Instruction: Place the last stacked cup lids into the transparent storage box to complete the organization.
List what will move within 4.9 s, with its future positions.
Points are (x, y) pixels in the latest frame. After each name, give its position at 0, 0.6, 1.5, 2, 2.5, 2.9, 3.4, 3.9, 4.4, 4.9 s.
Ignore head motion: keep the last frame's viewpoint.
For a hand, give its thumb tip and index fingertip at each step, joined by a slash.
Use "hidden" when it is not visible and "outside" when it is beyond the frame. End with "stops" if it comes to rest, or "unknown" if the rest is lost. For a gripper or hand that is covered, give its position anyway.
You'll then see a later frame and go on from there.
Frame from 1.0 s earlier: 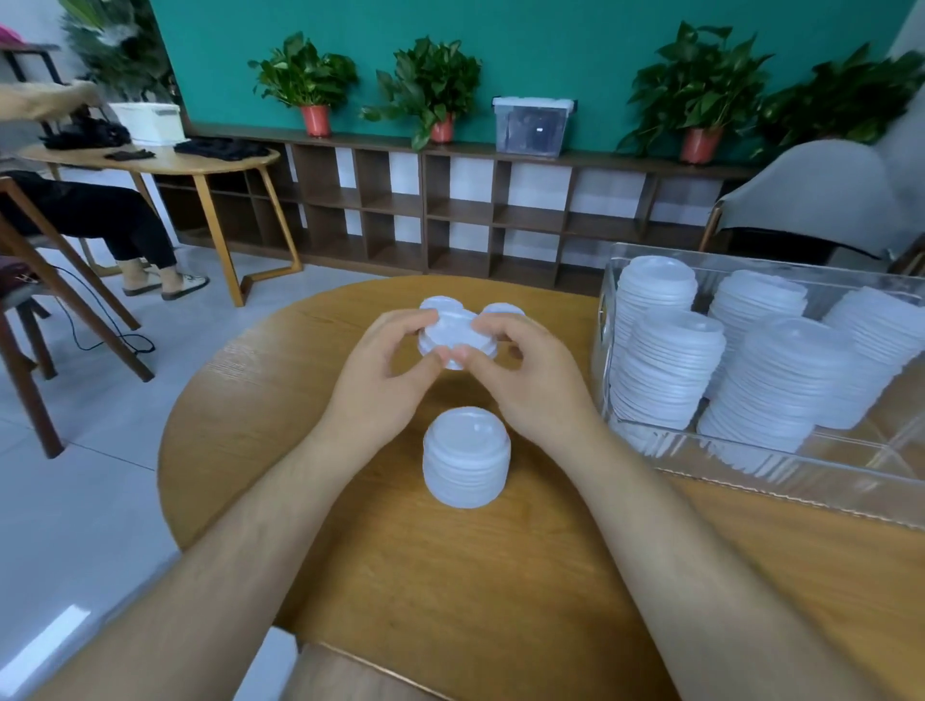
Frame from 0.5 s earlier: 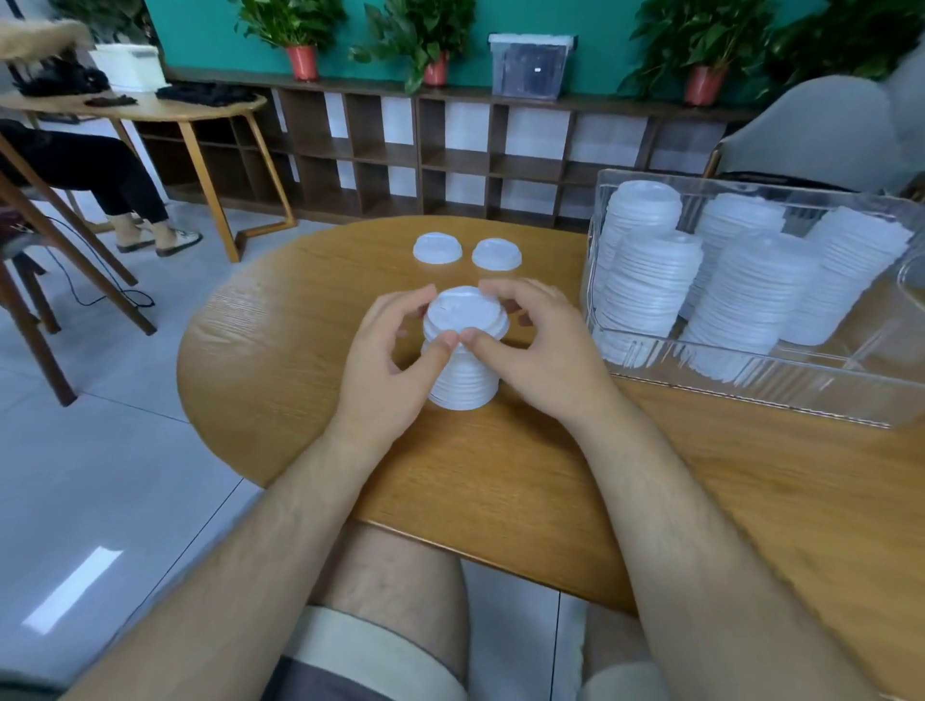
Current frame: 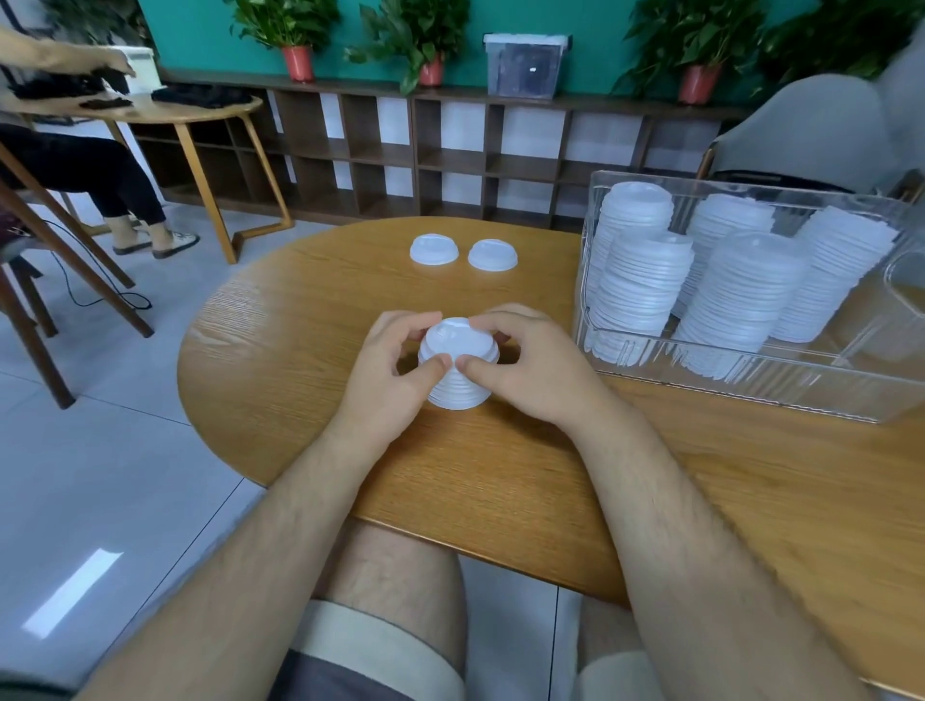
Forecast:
white plastic cup lid: (434, 250) (434, 250) (416, 246) (439, 277) (456, 326) (458, 338) (461, 339) (461, 339) (461, 339) hidden
white plastic cup lid: (493, 256) (493, 256) (493, 256) (493, 256) (493, 256) (493, 256) (493, 256) (486, 253) (455, 227) (459, 299)
left hand: (447, 357)/(444, 320) (417, 269)/(413, 250) (406, 260)/(413, 239) (412, 282)/(416, 260) (433, 341)/(429, 310) (438, 351)/(434, 323) (466, 245)/(463, 232) (470, 259)/(470, 245) (440, 235)/(437, 214) (443, 318)/(441, 285)
right hand: (456, 359)/(465, 322) (440, 228)/(445, 216) (405, 259)/(434, 251) (436, 289)/(460, 259) (458, 344)/(472, 311) (464, 361)/(473, 324) (484, 249)/(504, 242) (488, 257)/(504, 247) (464, 228)/(479, 215) (466, 316)/(478, 294)

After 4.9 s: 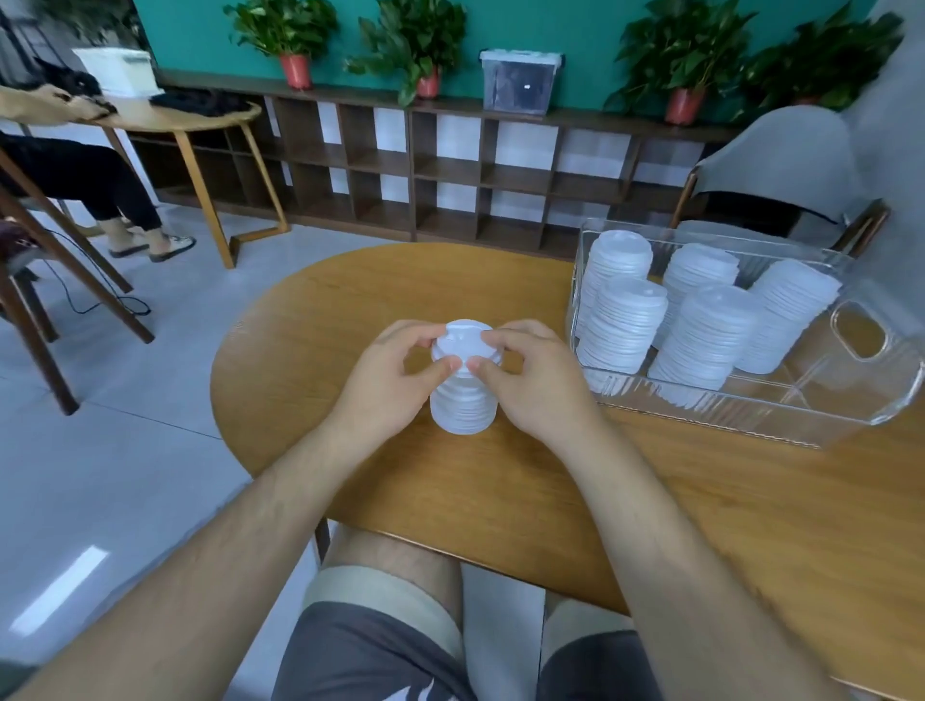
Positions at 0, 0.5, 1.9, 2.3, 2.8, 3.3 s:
white plastic cup lid: (467, 344) (463, 371) hidden hidden hidden hidden
stack of white cup lids: (464, 399) (464, 399) (728, 348) (850, 343) (814, 367) (795, 391)
left hand: (453, 361)/(451, 332) (450, 390)/(449, 362) (737, 403)/(724, 345) (880, 384)/(828, 337) (852, 395)/(810, 366) (798, 386)/(803, 392)
right hand: (473, 360)/(483, 338) (475, 388)/(479, 369) (752, 385)/(753, 324) (887, 358)/(880, 301) (841, 376)/(840, 333) (834, 394)/(809, 375)

